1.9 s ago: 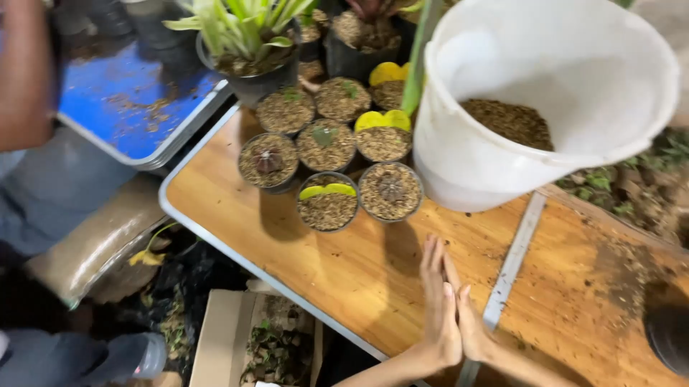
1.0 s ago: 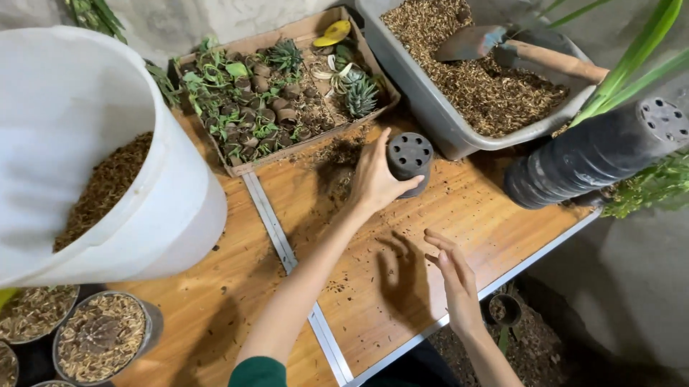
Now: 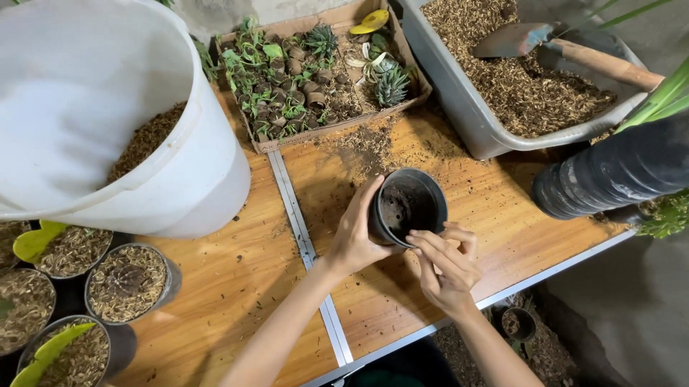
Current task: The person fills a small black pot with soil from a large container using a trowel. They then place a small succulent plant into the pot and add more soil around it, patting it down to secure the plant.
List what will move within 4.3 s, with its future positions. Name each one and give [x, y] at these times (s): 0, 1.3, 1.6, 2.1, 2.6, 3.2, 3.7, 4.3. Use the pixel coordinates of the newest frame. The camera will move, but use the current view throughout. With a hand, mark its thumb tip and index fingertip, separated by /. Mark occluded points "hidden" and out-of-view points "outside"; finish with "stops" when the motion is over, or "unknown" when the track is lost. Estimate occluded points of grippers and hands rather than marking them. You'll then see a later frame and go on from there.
small black plastic pot: [405, 210] [382, 223] [364, 206] [359, 211] [380, 199] [416, 137] [449, 85] [510, 12]
small black plastic pot: [412, 206] [391, 220] [373, 198] [411, 140] [435, 121] stops
left hand: [409, 238]/[384, 174] [383, 239]/[364, 190] [375, 226]/[343, 179] [375, 236]/[331, 191] [393, 227]/[351, 183] [431, 177]/[385, 118] [461, 128]/[417, 58] [498, 57]/outside
right hand: [414, 247]/[409, 241] [364, 244]/[393, 183] [358, 214]/[367, 195] [432, 148]/[425, 152] [475, 107]/[482, 102] [504, 71]/[541, 90] [486, 99]/[508, 107] [536, 55]/[528, 76]

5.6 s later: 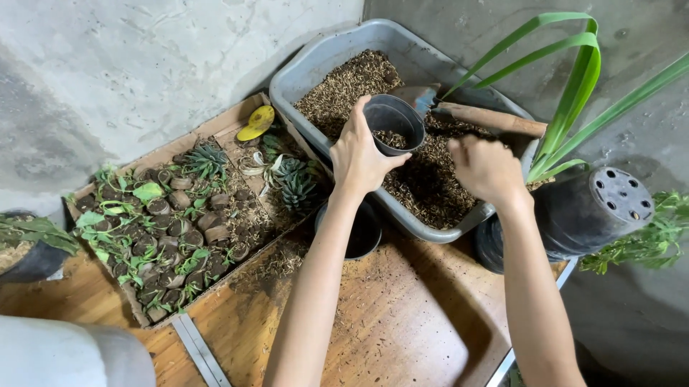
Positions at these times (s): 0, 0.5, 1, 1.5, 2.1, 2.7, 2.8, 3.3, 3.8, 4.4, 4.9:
small black plastic pot: [392, 126] [392, 125] [393, 126] [402, 135] [398, 134] [399, 128] [399, 126] [397, 127] [398, 127] [402, 136] [402, 142]
left hand: [406, 157]/[367, 97] [407, 156]/[365, 96] [407, 157]/[371, 96] [407, 171]/[380, 109] [417, 166]/[372, 115] [413, 160]/[375, 103] [412, 159]/[376, 103] [408, 159]/[375, 102] [407, 160]/[375, 103] [410, 169]/[379, 113] [413, 171]/[376, 115]
right hand: [441, 142]/[448, 147] [408, 202]/[409, 188] [424, 172]/[435, 197] [424, 51]/[411, 94] [404, 64]/[388, 95] [414, 195]/[437, 198] [413, 197]/[430, 199] [418, 188]/[436, 214] [443, 73]/[432, 118] [428, 54]/[425, 91] [409, 59]/[410, 93]

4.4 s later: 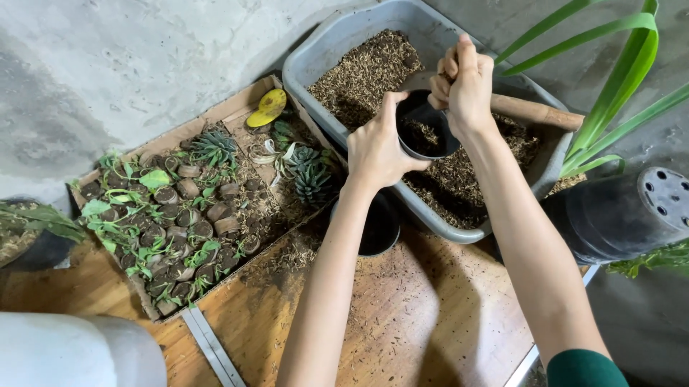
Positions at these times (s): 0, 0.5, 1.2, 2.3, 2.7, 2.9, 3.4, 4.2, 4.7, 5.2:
small black plastic pot: [426, 126] [425, 131] [423, 123] [421, 119] [422, 119] [422, 120] [425, 128] [417, 130] [424, 126] [361, 210]
left hand: [433, 161]/[402, 100] [436, 164]/[398, 101] [429, 160]/[396, 102] [429, 157]/[397, 96] [429, 157]/[397, 97] [429, 157]/[398, 98] [427, 165]/[402, 102] [432, 160]/[395, 101] [443, 156]/[396, 104] [391, 250]/[316, 177]
right hand: [462, 34]/[456, 76] [441, 39]/[440, 78] [443, 57]/[430, 88] [427, 211]/[433, 207] [429, 195]/[443, 209] [442, 184]/[449, 199] [438, 82]/[436, 107] [444, 67]/[443, 79] [423, 67]/[423, 104] [493, 88]/[483, 104]

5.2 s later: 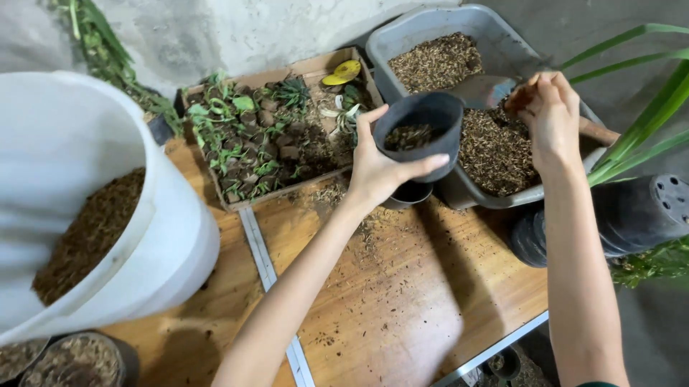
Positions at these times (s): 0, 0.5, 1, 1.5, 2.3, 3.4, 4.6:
small black plastic pot: [419, 137] [317, 275] [270, 273] [252, 262] [245, 260] [315, 292] [312, 290]
left hand: [437, 165]/[388, 110] [342, 306]/[293, 252] [299, 294]/[228, 260] [288, 302]/[201, 246] [283, 300]/[198, 243] [332, 341]/[292, 279] [326, 334]/[302, 299]
right hand: [545, 77]/[534, 87] [377, 221]/[372, 228] [312, 384]/[289, 341] outside [294, 268]/[293, 250] [337, 340]/[321, 294] [330, 357]/[315, 306]

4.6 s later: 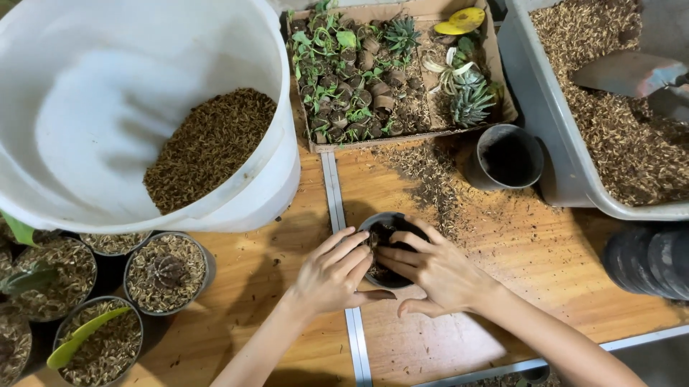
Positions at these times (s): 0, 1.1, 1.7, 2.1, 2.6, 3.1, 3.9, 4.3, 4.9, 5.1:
small black plastic pot: [389, 249] [399, 262] [397, 261] [396, 258] stops
small spiky dark green succulent: [399, 34] [394, 36] [424, 49] [453, 116] [411, 99] stops
larger spiky green succulent: [472, 103] [472, 103] [472, 103] [471, 102] [470, 100] [422, 231] [391, 257] [395, 256] stops
left hand: [393, 295]/[372, 255] [406, 299]/[385, 268] [412, 317]/[383, 263] [407, 326]/[387, 262] [403, 316]/[387, 263] [387, 318]/[371, 271] [396, 307]/[391, 263] [410, 313]/[390, 271] [405, 302]/[385, 275] [411, 308]/[392, 276]
right hand: [399, 318]/[384, 265] [400, 59]/[392, 23] [443, 36]/[437, 35] [464, 106]/[455, 104] [463, 115]/[471, 86] [424, 253]/[406, 221] [423, 281]/[402, 221] [644, 125]/[632, 134] [567, 105]/[572, 101] [590, 129]/[591, 119]

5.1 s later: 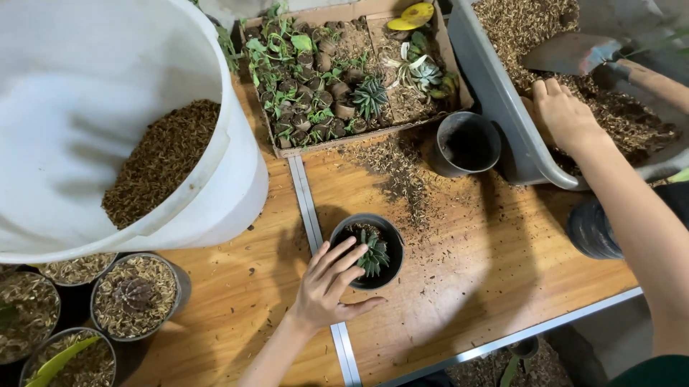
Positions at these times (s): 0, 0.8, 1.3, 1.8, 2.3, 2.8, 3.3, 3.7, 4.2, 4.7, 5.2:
small black plastic pot: [366, 250] [366, 250] [366, 249] [365, 247] [368, 248] [367, 247] [366, 247] [368, 247] [368, 245] [367, 245] [381, 264]
larger spiky green succulent: [369, 253] [369, 254] [365, 254] [365, 252] [364, 252] [362, 250] [361, 249] [362, 248] [361, 248] [376, 271] [376, 271]
left hand: [386, 298]/[365, 270] [386, 299]/[366, 268] [383, 298]/[364, 267] [382, 296]/[363, 267] [382, 290]/[360, 266] [378, 283]/[356, 271] [377, 285]/[354, 269] [377, 284]/[356, 270] [378, 281]/[356, 268] [372, 287]/[336, 230] [424, 304]/[339, 258]
right hand: [540, 109]/[540, 99] [498, 135]/[496, 156] [400, 190]/[399, 213] [394, 196]/[391, 215] [397, 279]/[380, 239] [389, 265]/[370, 235] [387, 257]/[365, 230] [396, 275]/[379, 245] [386, 285]/[385, 241] [481, 212]/[457, 198] [539, 101]/[566, 107]

